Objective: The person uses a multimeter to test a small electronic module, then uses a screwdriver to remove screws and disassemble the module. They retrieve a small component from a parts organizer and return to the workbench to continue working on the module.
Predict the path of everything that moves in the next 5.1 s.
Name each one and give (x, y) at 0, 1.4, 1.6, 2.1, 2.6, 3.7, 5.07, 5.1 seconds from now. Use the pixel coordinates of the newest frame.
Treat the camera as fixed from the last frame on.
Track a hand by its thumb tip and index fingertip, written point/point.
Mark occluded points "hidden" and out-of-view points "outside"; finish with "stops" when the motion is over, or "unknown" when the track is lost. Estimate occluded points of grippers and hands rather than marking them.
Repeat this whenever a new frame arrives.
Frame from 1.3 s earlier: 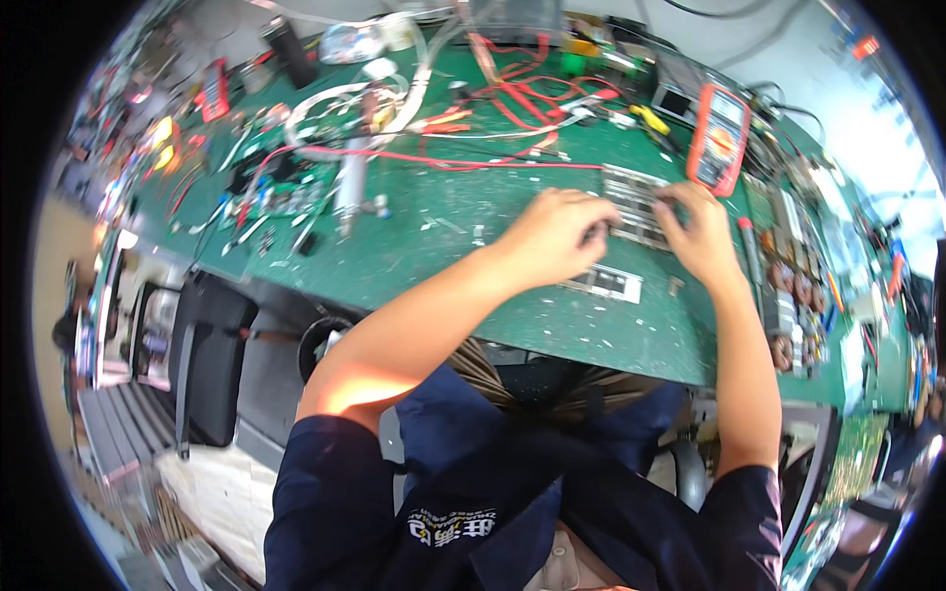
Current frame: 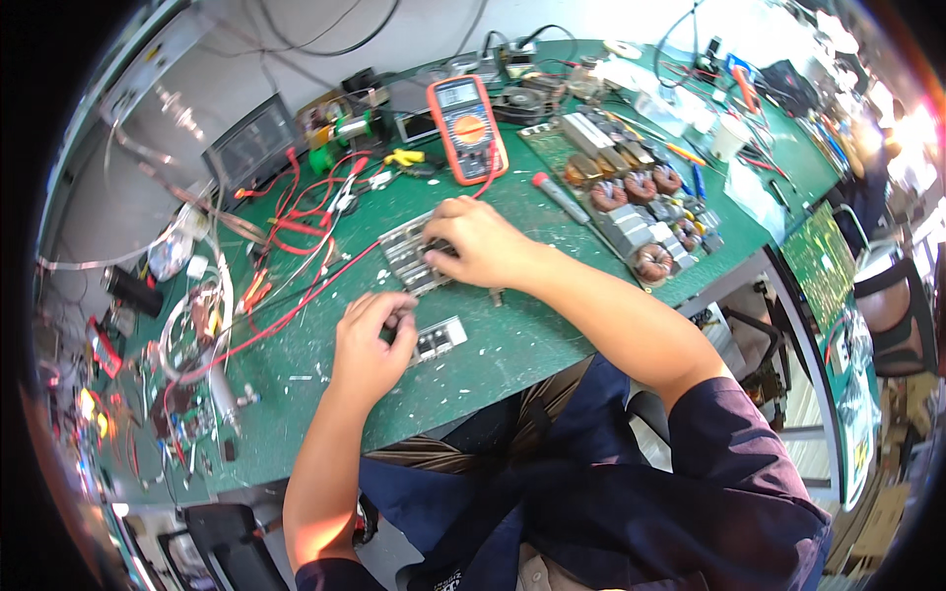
metal heatsink module with transistors: (433, 341) (430, 326) (428, 324) (429, 346) (434, 348) (446, 362) (309, 356) (303, 363)
left hand: (409, 323)/(410, 305) (467, 346)/(451, 307) (456, 343)/(440, 307) (430, 374)/(414, 333) (426, 373)/(416, 341) (437, 387)/(430, 350) (307, 360)/(296, 332) (307, 354)/(295, 325)
right hand: (433, 259)/(432, 240) (457, 246)/(456, 227) (448, 252)/(446, 232) (429, 270)/(427, 253) (428, 259)/(421, 243) (467, 202)/(453, 191) (464, 217)/(448, 209) (465, 216)/(449, 208)

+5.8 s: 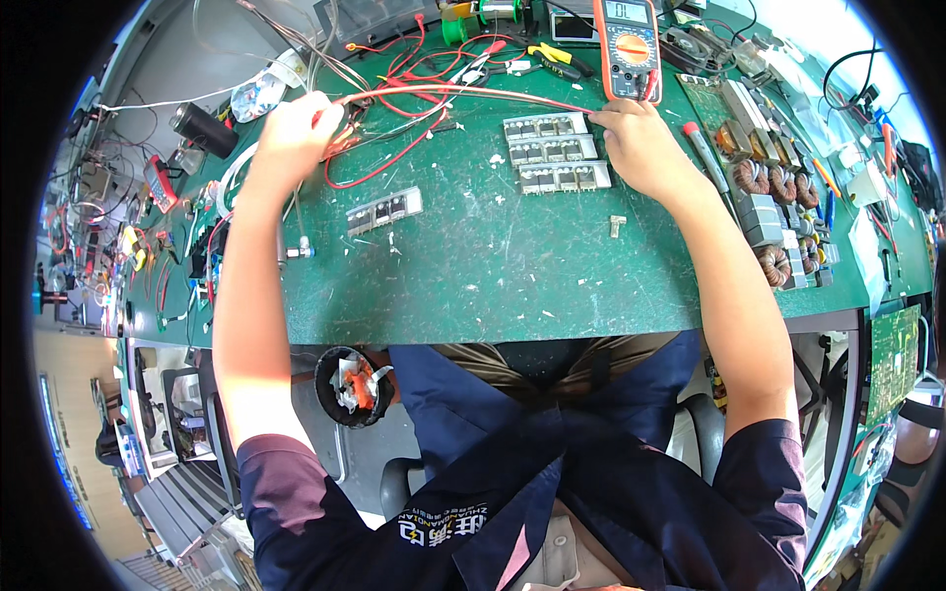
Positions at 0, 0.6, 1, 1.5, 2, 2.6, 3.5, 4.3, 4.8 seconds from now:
red multimeter probe with lead: hidden hidden (126, 344) (267, 86) (570, 119) (475, 130) (484, 134) (485, 128) (500, 126)
black and grey multimeter probe with lead: hidden hidden (120, 339) (281, 76) (580, 119) (592, 122) (582, 127) (603, 120) (611, 121)
left hand: (340, 110)/(328, 115) (140, 219)/(144, 209) (109, 284)/(118, 285) (206, 11)/outside (600, 35)/(622, 43) (483, 98)/(503, 105) (511, 147)/(518, 158) (516, 144)/(521, 152) (533, 141)/(537, 149)
right hand: (614, 132)/(596, 113) (607, 125)/(612, 121) (619, 106)/(624, 105) (603, 94)/(603, 102) (575, 133)/(570, 145) (571, 141)/(568, 140) (560, 141)/(563, 141) (581, 131)/(581, 129) (586, 137)/(593, 137)

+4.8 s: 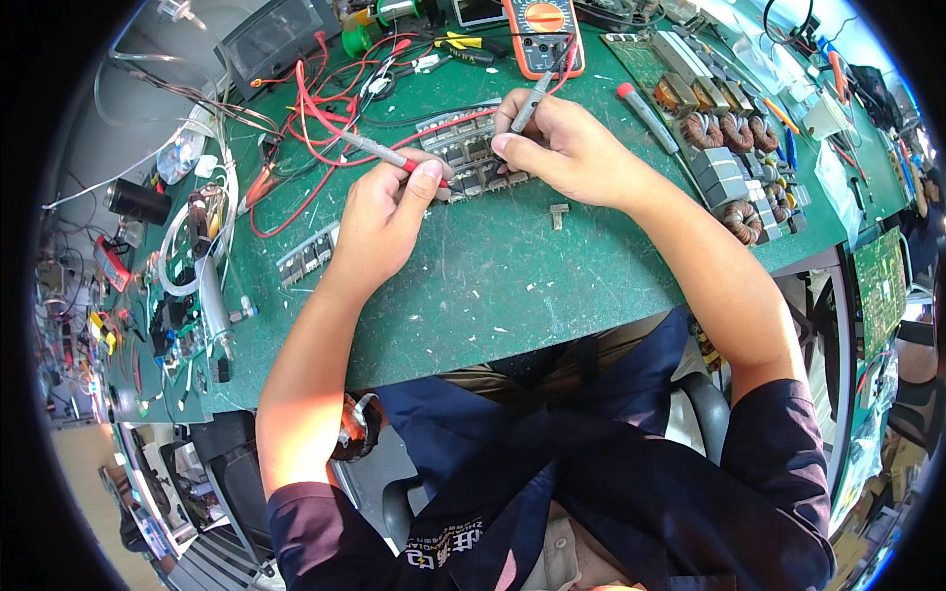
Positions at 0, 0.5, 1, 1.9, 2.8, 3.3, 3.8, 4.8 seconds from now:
red multimeter probe with lead: (393, 158) (394, 163) (364, 158) (389, 169) (394, 170) (375, 165) (400, 180) (404, 174)
black and grey multimeter probe with lead: (520, 120) (521, 119) (502, 146) (501, 140) (502, 137) (518, 132) (515, 134) (518, 124)
left hand: (433, 167)/(442, 172) (434, 169)/(444, 177) (396, 163)/(420, 176) (433, 184)/(440, 188) (436, 181)/(441, 188) (416, 176)/(433, 180) (446, 187)/(456, 187) (453, 183)/(458, 184)
right hand: (494, 148)/(503, 144) (499, 146)/(510, 142) (470, 176)/(475, 177) (472, 171)/(474, 170) (473, 166)/(482, 174) (489, 160)/(488, 163) (489, 160)/(496, 169) (492, 151)/(495, 157)

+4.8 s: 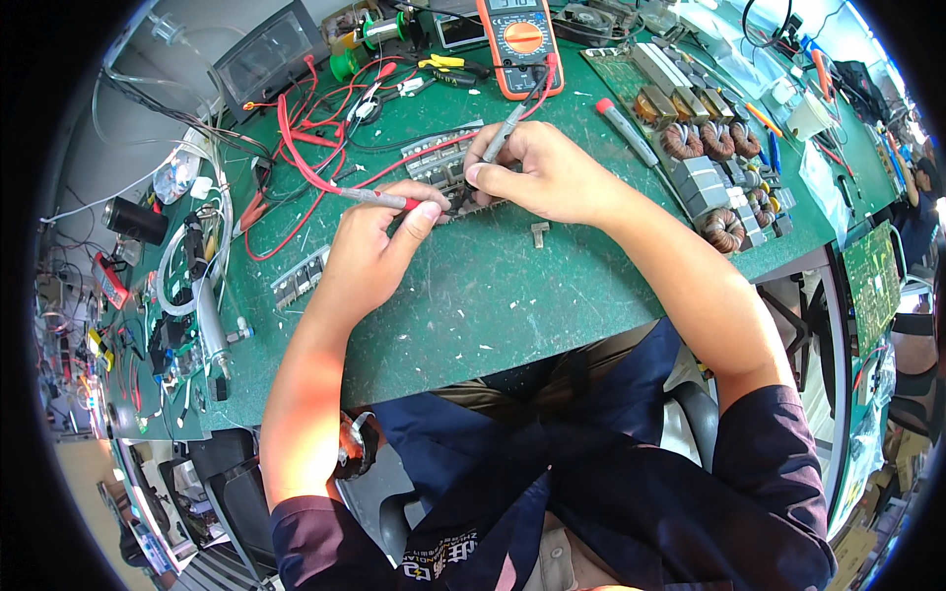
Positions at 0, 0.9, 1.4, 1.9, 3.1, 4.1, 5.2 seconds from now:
red multimeter probe with lead: (387, 199) (388, 194) (402, 201) (408, 202) (391, 195) (394, 196) (406, 199)
black and grey multimeter probe with lead: (494, 148) (521, 133) stops
left hand: (433, 207)/(439, 207) (437, 196)/(449, 197) (453, 205)/(461, 201) (454, 206)/(461, 200) (438, 199)/(448, 200) (443, 200)/(450, 202) (454, 202)/(460, 196)
right hand: (468, 175)/(473, 180) (497, 159)/(500, 164) stops

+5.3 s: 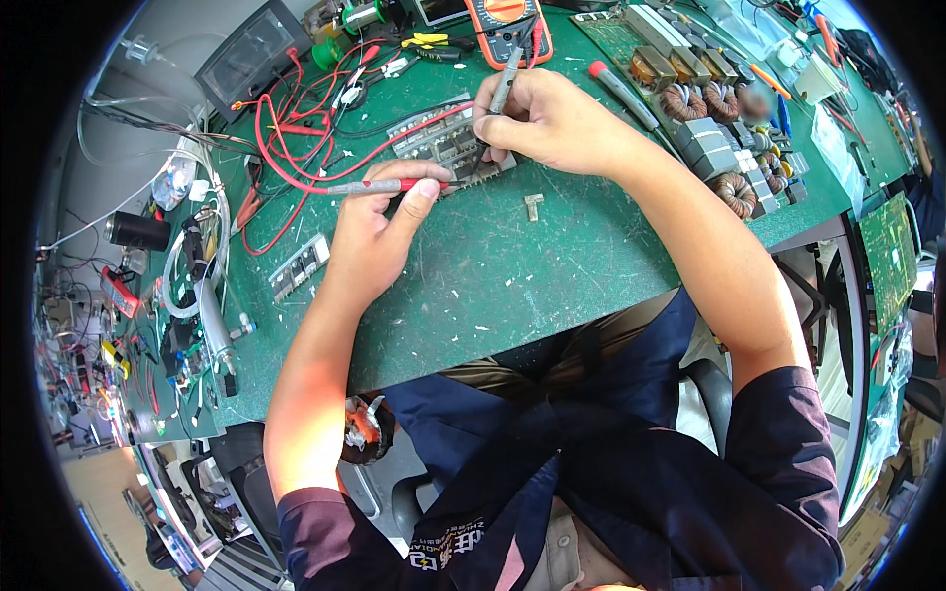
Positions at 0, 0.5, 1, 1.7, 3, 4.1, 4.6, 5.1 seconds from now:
red multimeter probe with lead: (384, 186) (389, 185) (391, 183) (411, 187) (397, 176) stops
black and grey multimeter probe with lead: (500, 98) (521, 81) stops
left hand: (433, 185)/(442, 177) (439, 182)/(447, 172) (442, 179)/(452, 169) (462, 186)/(471, 171) (447, 173)/(455, 167) (449, 175)/(456, 169) stops
right hand: (474, 129)/(482, 135) (500, 107)/(505, 116) (500, 116)/(500, 120) (499, 109)/(503, 116) stops

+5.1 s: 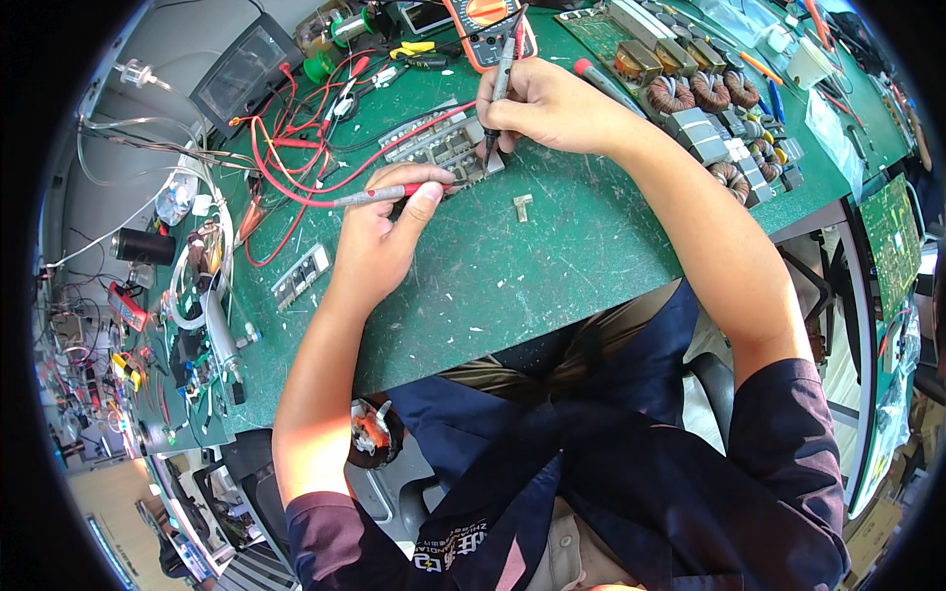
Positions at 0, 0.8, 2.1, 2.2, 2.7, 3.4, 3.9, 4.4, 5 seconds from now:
metal heatsink module with transistors: (463, 173) (463, 173) (463, 173) (463, 173) (463, 173) (463, 173) (463, 173) (470, 187) (465, 236)
red multimeter probe with lead: (389, 194) (380, 195) (365, 195) (363, 199) (321, 185) (215, 194) (237, 221) (265, 252) (265, 252)
black and grey multimeter probe with lead: (500, 89) (498, 93) (483, 106) (481, 108) (442, 112) (249, 218) (245, 255) (243, 291) (243, 291)
screwdriver with grey handle and red cap: (613, 92) (613, 92) (613, 92) (613, 92) (613, 92) (601, 100) (592, 106) (556, 67) (441, 103)
left hand: (437, 188)/(444, 181) (428, 190)/(437, 182) (411, 191)/(423, 186) (410, 192)/(422, 186) (360, 187)/(387, 191) (229, 191)/(251, 184) (227, 230)/(201, 206) (419, 241)/(411, 193) (409, 277)/(406, 238)
right hand: (482, 117)/(487, 123) (479, 122)/(481, 128) (466, 136)/(466, 138) (464, 139)/(464, 141) (438, 135)/(454, 163) (459, 119)/(453, 117) (577, 88)/(572, 56) (523, 53)/(528, 33) outside/(449, 155)

